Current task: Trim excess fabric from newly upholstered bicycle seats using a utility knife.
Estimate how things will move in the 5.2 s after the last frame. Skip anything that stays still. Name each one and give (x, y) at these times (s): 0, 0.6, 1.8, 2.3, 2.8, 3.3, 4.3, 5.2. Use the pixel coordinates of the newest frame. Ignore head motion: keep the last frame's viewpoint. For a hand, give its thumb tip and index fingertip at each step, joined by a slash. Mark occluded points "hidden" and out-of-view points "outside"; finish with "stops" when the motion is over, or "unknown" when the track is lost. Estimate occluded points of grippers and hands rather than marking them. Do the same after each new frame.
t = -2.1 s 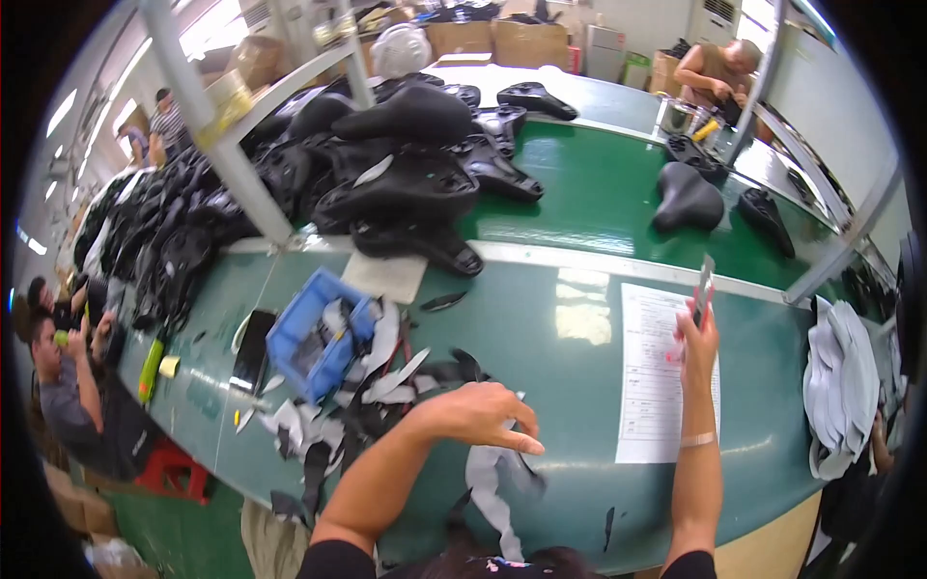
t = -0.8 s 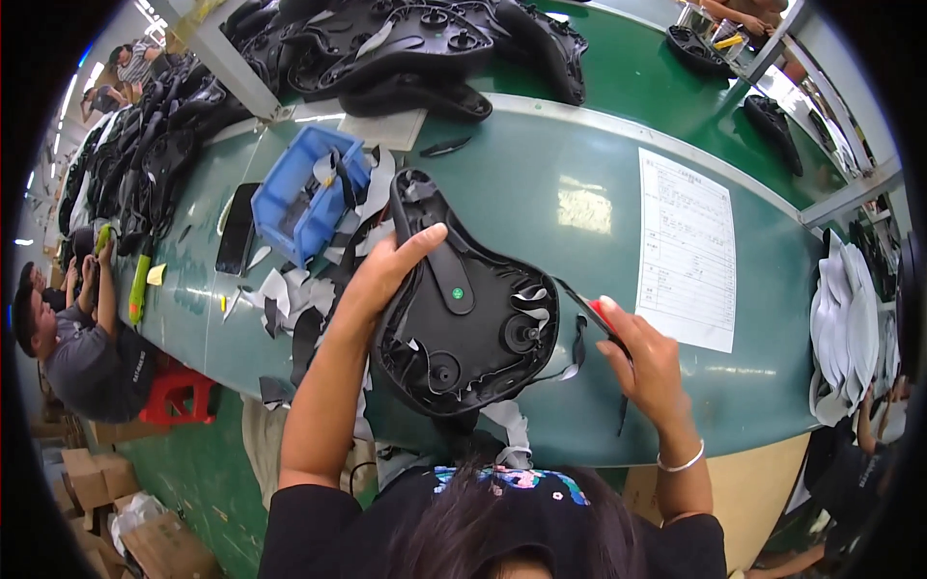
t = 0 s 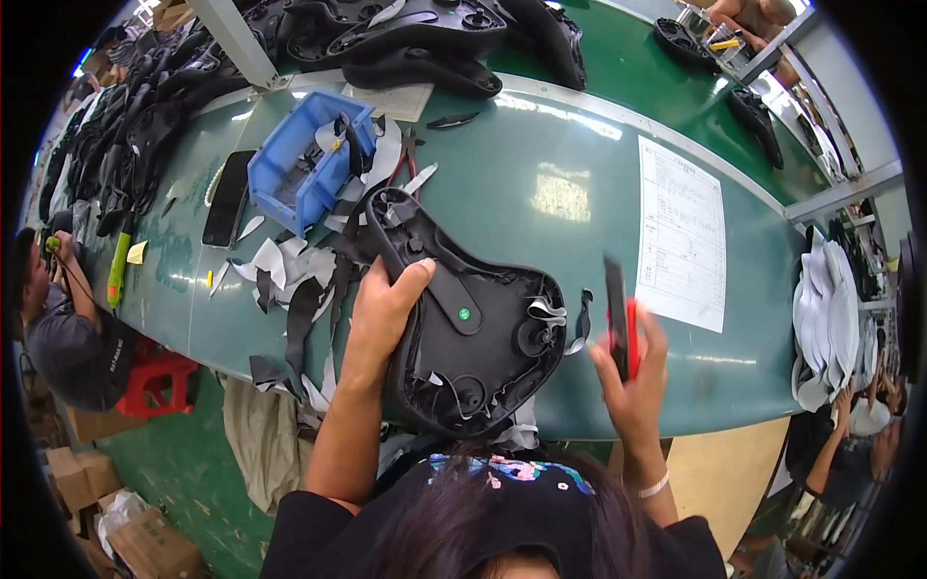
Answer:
red utility knife: (621, 321) (608, 277) (576, 336) (572, 266) (601, 289) (576, 288) (595, 304) (576, 276)
black bicycle seat: (466, 326) (497, 341) (492, 297) (507, 317) (507, 308) (517, 362) (536, 372) (450, 273)
black and grey fabric strip: hidden (547, 302) (507, 190) (487, 256) (515, 254) (427, 340) (95, 345) hidden
left hand: (422, 262)/(421, 261) (538, 309)/(518, 306) (522, 155)/(506, 196) (480, 212)/(509, 251) (513, 249)/(498, 247) (434, 310)/(467, 338) (79, 323)/(83, 332) (440, 313)/(410, 259)
right hand: (593, 355)/(630, 304) (597, 320)/(618, 256) (577, 373)/(587, 320) (588, 297)/(577, 249) (618, 317)/(609, 271) (611, 312)/(578, 282) (631, 333)/(598, 291) (578, 300)/(587, 245)

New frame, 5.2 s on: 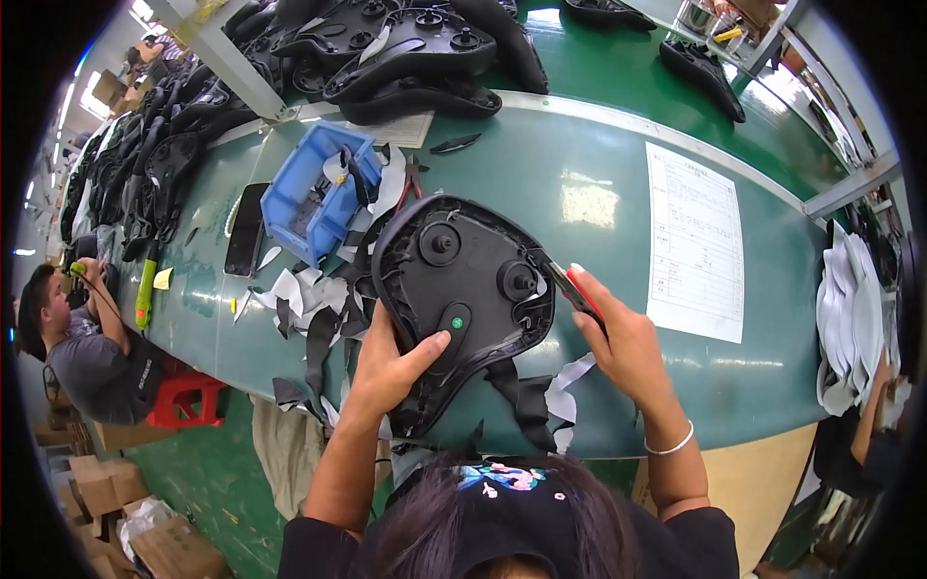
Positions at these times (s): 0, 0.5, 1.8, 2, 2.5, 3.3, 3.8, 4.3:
red utility knife: (578, 295) (575, 398) (576, 23) (577, 13) (680, 152) (677, 101) (703, 311) (617, 368)
black bicycle seat: (458, 297) (506, 326) (528, 38) stops
black bicycle seat: (608, 12) (608, 12) (608, 12) (608, 12) (601, 77) (621, 118) (558, 282) (476, 322)
black bicycle seat: (701, 75) (701, 75) (701, 75) (701, 75) (701, 75) (646, 71) (710, 196) (710, 196)
left hand: (445, 337)/(417, 286) (543, 409)/(480, 349) (576, 220)/(575, 215) (591, 219)/(590, 212) (568, 182)/(531, 147) (554, 176)/(553, 158) (544, 240)/(572, 230) (523, 383)/(524, 374)
right hand: (581, 319)/(587, 264) (560, 420)/(586, 371) (561, 24)/(568, 17) (563, 11)/(576, 6) (674, 165)/(665, 149) (660, 97)/(665, 101) (684, 315)/(693, 294) (602, 388)/(614, 355)

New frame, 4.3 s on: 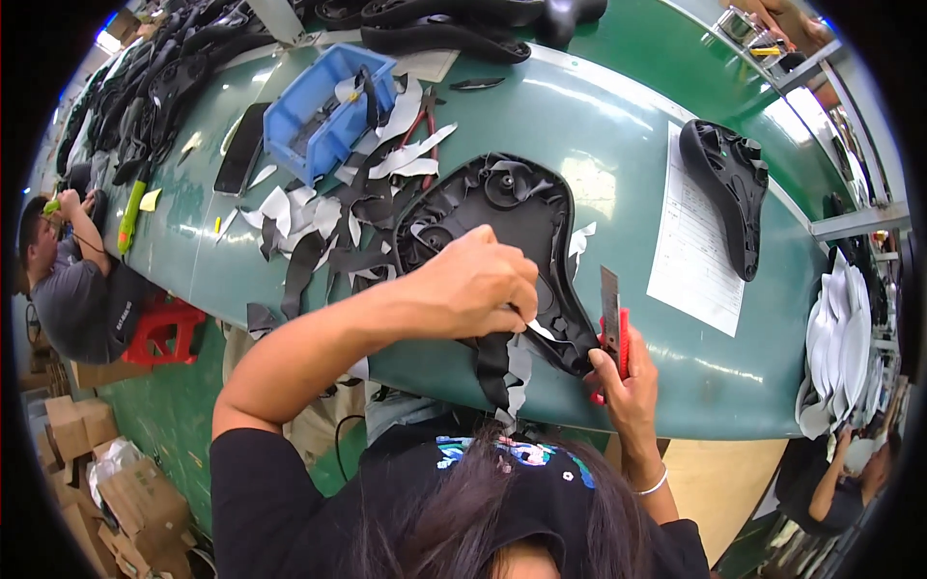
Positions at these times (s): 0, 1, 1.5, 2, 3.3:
red utility knife: (613, 336) (611, 344) (539, 347) (609, 299) (663, 239)
black bicycle seat: (492, 232) (427, 235) (460, 239) (506, 278) (427, 334)
left hand: (516, 332)/(518, 323) (589, 301)/(600, 291) (459, 285)/(439, 270) (436, 230)/(414, 220) (362, 281)/(321, 256)
right hand: (595, 354)/(610, 321) (629, 361)/(590, 337) (530, 370)/(540, 325) (592, 316)/(611, 289) (626, 258)/(653, 214)

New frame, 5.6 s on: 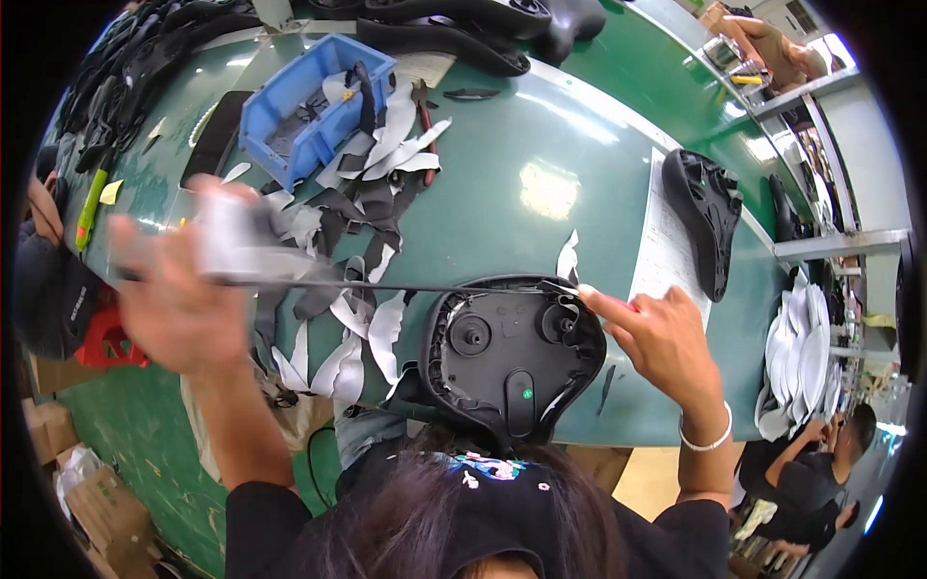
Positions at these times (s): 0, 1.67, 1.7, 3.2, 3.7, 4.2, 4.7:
red utility knife: (587, 297) (691, 225) (687, 217) (597, 307) (600, 374) (603, 335) (565, 386)
black bicycle seat: (514, 355) outside outside hidden hidden hidden hidden
black bicycle seat: (702, 211) (702, 211) (702, 211) (470, 284) (446, 344) (461, 347) (477, 362)
black and grey fabric strip: (253, 249) (525, 228) (511, 251) hidden hidden hidden hidden
left hand: (131, 237)/(184, 267) (502, 200)/(520, 184) (496, 238)/(520, 218) (523, 227)/(508, 199) (420, 307)/(400, 260) (538, 329)/(512, 323) (429, 208)/(430, 255)
right hand: (614, 327)/(589, 288) (676, 230)/(693, 216) (674, 216)/(691, 204) (603, 338)/(587, 296) (576, 391)/(613, 346) (599, 362)/(620, 318) (560, 432)/(570, 391)

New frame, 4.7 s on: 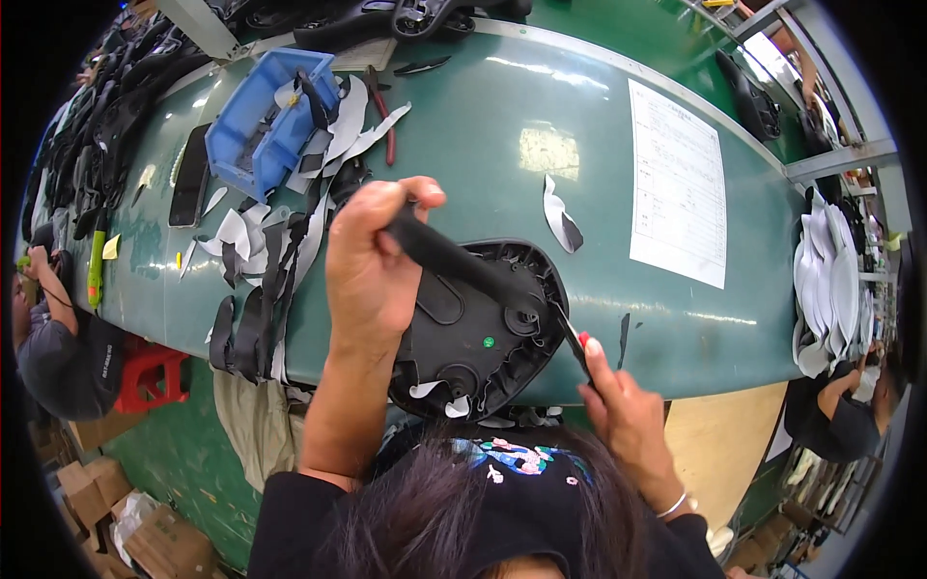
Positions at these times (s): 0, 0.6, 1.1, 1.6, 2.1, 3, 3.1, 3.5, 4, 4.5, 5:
red utility knife: (577, 345) (556, 292) (590, 227) (636, 296) (606, 386) (665, 241) (663, 238) (607, 273) (554, 309) (603, 233) (697, 75)
black bicycle seat: (478, 330) (455, 259) (479, 227) (526, 311) (572, 298) (493, 267) (499, 268) (428, 253) (437, 258) (482, 286) outside
black bicycle seat: (749, 96) (749, 96) (749, 96) (749, 96) (749, 96) (749, 96) (749, 96) (749, 96) (749, 96) (749, 96) (689, 35)
black and grey fabric strip: (456, 261) (465, 131) (366, 270) (552, 232) (411, 191) (275, 402) (342, 378) hidden hidden hidden hidden
left hand: (377, 181)/(388, 226) (451, 94)/(444, 146) (146, 282)/(226, 373) (544, 235)/(529, 206) (207, 46)/(245, 80) (273, 477)/(273, 425) (335, 437)/(336, 393) (497, 336)/(496, 321) (497, 299)/(492, 292) (431, 216)/(407, 239) (485, 85)/(487, 96)
right hand: (580, 395)/(581, 349) (565, 340)/(571, 282) (635, 248)/(596, 217) (659, 332)/(646, 282) (599, 419)/(622, 374) (645, 265)/(667, 218) (646, 266)/(662, 236) (581, 308)/(603, 269) (582, 331)/(547, 304) (600, 260)/(601, 221) (685, 73)/(688, 75)

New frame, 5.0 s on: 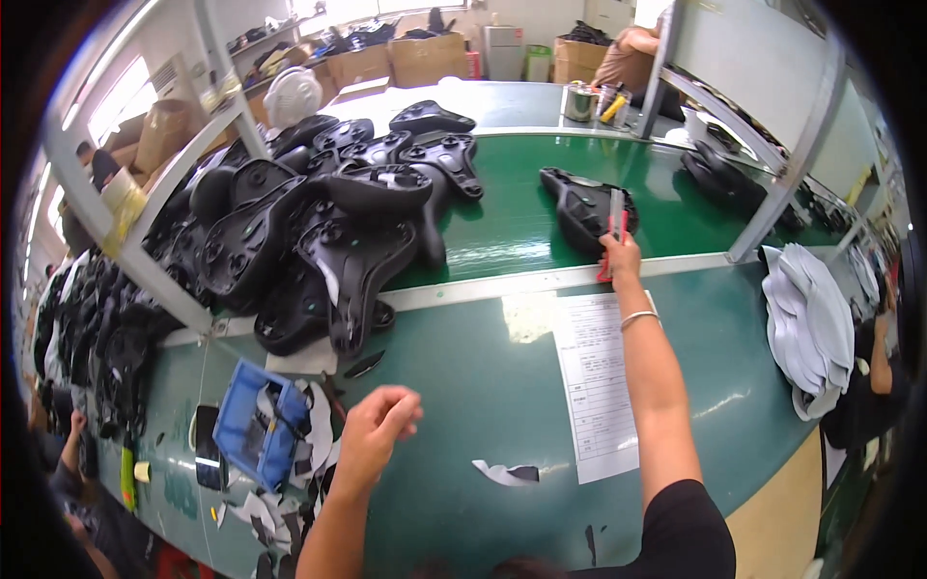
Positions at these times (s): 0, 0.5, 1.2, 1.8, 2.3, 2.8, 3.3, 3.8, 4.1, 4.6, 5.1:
red utility knife: (614, 232) (528, 505) (527, 522) (490, 482) (526, 517) (537, 558) (534, 546) (501, 535) (503, 517) (501, 507) (545, 518)
black bicycle seat: (588, 208) (476, 467) (400, 563) outside outside outside outside outside outside outside (471, 561)
black and grey fabric strip: hidden hidden hidden hidden (471, 535) (438, 546) (482, 557) (333, 517) (419, 507) (369, 537) outside
left hand: (409, 400)/(416, 401) (412, 406)/(434, 411) (387, 478)/(385, 472) (373, 542)/(362, 521) (477, 537)/(452, 548) (398, 520)/(411, 531) (483, 570)/(467, 566) (282, 500)/(307, 513) (422, 507)/(418, 499) (327, 483)/(372, 483) (132, 564)/outside
right hand: (602, 237)/(607, 235) (529, 531)/(522, 506) (543, 547)/(520, 520) (478, 506)/(485, 465) (531, 547)/(529, 500) outside/(538, 557) (542, 563)/(526, 534) (519, 559)/(505, 525) (522, 534)/(500, 504) (529, 525)/(500, 496) (582, 538)/(548, 509)

